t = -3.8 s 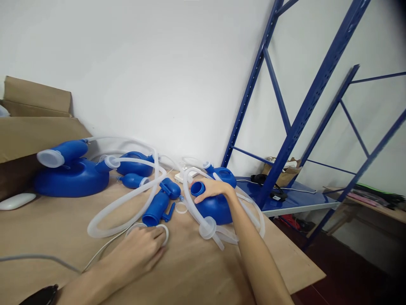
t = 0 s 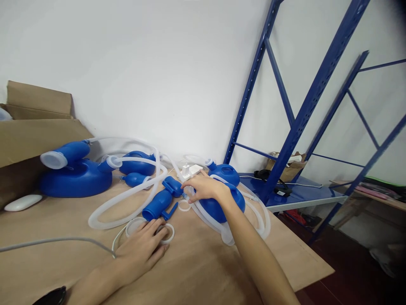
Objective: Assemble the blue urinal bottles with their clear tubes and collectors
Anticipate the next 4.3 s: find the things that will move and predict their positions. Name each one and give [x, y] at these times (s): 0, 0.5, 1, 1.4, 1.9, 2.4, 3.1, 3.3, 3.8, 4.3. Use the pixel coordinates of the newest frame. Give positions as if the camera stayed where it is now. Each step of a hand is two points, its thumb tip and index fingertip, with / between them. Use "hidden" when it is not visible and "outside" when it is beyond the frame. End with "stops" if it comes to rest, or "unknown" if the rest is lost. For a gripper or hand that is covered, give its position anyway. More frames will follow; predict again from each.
clear corrugated tube with cap: [225, 218] [227, 204] [229, 206] [232, 210] [234, 210] [228, 215] [233, 194] [240, 175] [255, 175] [257, 175]
right hand: [188, 200]/[182, 190] [192, 183]/[188, 177] [205, 190]/[213, 190] [194, 211]/[188, 194] [187, 229]/[181, 208] [195, 211]/[191, 203] [206, 184]/[198, 175] [228, 158]/[221, 149] [261, 148]/[260, 144] [261, 156]/[266, 148]

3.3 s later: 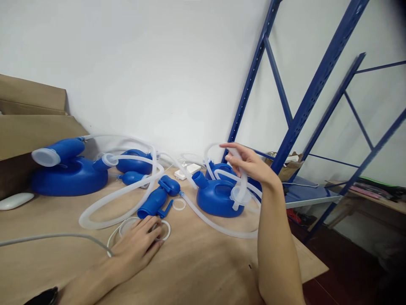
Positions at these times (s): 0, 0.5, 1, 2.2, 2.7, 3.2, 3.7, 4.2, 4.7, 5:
clear corrugated tube with cap: [237, 174] [253, 174] [254, 174] [230, 158] [227, 166] [224, 174] [221, 164] [223, 171] stops
large white ring: [162, 230] [163, 230] [162, 231] [162, 232] [162, 232] [162, 232] [163, 233] [163, 229] [131, 202] [136, 206]
left hand: [159, 237]/[161, 238] [160, 237]/[161, 238] [159, 237]/[160, 238] [159, 237]/[160, 239] [159, 237]/[160, 239] [160, 237]/[161, 239] [159, 240]/[161, 238] [159, 234]/[160, 235] [137, 199]/[139, 206] [143, 204]/[143, 210]
right hand: [225, 157]/[219, 148] [259, 147]/[258, 144] [259, 155]/[264, 148] [240, 166]/[252, 157] [239, 169]/[253, 156] [239, 182]/[239, 157] [235, 161]/[245, 159] [215, 183]/[210, 175] [196, 186]/[197, 174] [205, 185]/[207, 179]

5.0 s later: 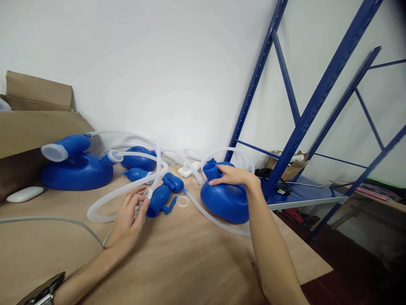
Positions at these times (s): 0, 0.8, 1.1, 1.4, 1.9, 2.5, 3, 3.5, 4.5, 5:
blue urinal bottle: [225, 200] [199, 247] [199, 246] [199, 246] [200, 243] [199, 242] [200, 238] [200, 240] [247, 223] [229, 200]
large white ring: [142, 202] [155, 217] [157, 219] [159, 218] [162, 219] [160, 215] [155, 212] [157, 214] [213, 182] [204, 174]
left hand: [149, 200]/[149, 205] [147, 224]/[160, 198] [161, 226]/[164, 195] [168, 223]/[169, 192] [170, 229]/[171, 194] [169, 226]/[175, 197] [167, 172]/[179, 201] [177, 172]/[190, 195] [165, 197]/[166, 196] [157, 210]/[166, 201]
right hand: [209, 183]/[212, 177] [162, 248]/[167, 217] [162, 249]/[161, 218] [165, 246]/[168, 229] [166, 247]/[174, 232] [167, 238]/[173, 212] [202, 222]/[201, 216] [202, 222]/[200, 217] [248, 207]/[244, 202] [230, 189]/[228, 180]

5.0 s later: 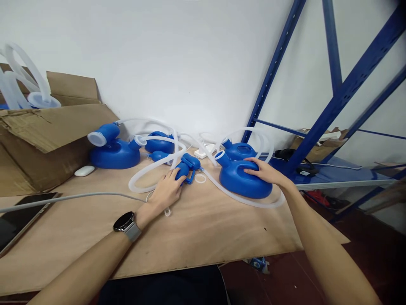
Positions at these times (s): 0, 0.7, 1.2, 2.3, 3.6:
small white ring: [200, 178] [199, 179] [199, 179] [200, 182] [217, 168]
blue collector cup with handle: [183, 172] [184, 176] [183, 180] [189, 187] [200, 171]
left hand: [179, 185]/[186, 178] [175, 177]/[182, 173] [180, 186]/[186, 172] [196, 195]/[196, 173] [186, 184]/[178, 178]
right hand: [246, 168]/[245, 160] [197, 183]/[192, 180] [203, 169]/[197, 166] [195, 176]/[193, 174] [204, 171]/[210, 161]

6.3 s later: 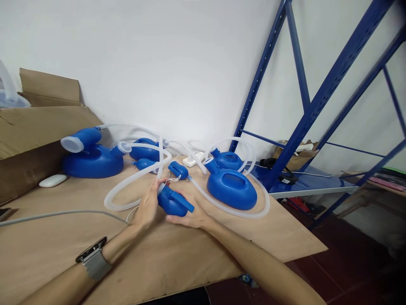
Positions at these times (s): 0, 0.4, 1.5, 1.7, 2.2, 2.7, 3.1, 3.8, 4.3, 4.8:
blue collector cup with handle: [173, 202] [178, 199] [174, 195] [176, 198] [177, 202] [180, 201] [179, 200] [154, 181] [162, 185] [164, 185]
clear round lid with tab: [157, 190] [162, 188] [167, 188] [171, 192] [177, 195] [179, 194] [159, 187] [136, 179] [153, 181] [154, 181]
left hand: [156, 178]/[168, 180] [162, 183]/[175, 175] [169, 187]/[170, 185] [171, 192]/[176, 190] [174, 197]/[180, 195] [176, 196]/[181, 194] [172, 194]/[176, 193] [144, 172]/[142, 173] [158, 180]/[158, 174] [159, 182]/[160, 175]
right hand: [169, 219]/[170, 192] [179, 204]/[174, 193] [190, 183]/[179, 183] [186, 186]/[180, 188] [184, 192]/[185, 196] [183, 192]/[183, 196] [182, 188]/[183, 194] [185, 194]/[184, 180] [185, 197]/[183, 180] [241, 155]/[242, 151]

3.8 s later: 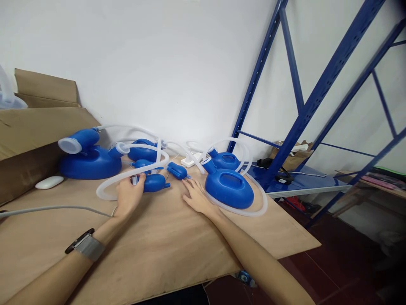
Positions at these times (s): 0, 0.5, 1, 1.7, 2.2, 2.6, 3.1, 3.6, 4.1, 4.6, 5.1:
clear corrugated tube with cap: [227, 154] [227, 154] [225, 154] [222, 151] [225, 151] [227, 150] [233, 139] [218, 166] [220, 184] [231, 186] [233, 187]
blue collector cup with handle: [152, 182] [160, 186] [162, 186] [164, 187] [165, 187] [166, 187] [166, 187] [167, 187] [167, 188] [160, 182] [163, 187]
clear round lid with tab: [134, 180] [152, 181] [154, 182] [155, 182] [156, 183] [156, 182] [157, 182] [157, 182] [157, 183] [141, 185] [142, 188]
left hand: [143, 173]/[141, 174] [156, 181]/[156, 175] [158, 182]/[158, 176] [159, 183]/[158, 176] [160, 184]/[159, 176] [161, 184]/[159, 177] [161, 184]/[160, 176] [161, 184]/[160, 176] [163, 186]/[160, 175] [154, 179]/[149, 177] [155, 183]/[151, 180]
right hand: [184, 194]/[182, 181] [183, 197]/[182, 181] [238, 155]/[239, 152] [236, 169]/[235, 169] unknown

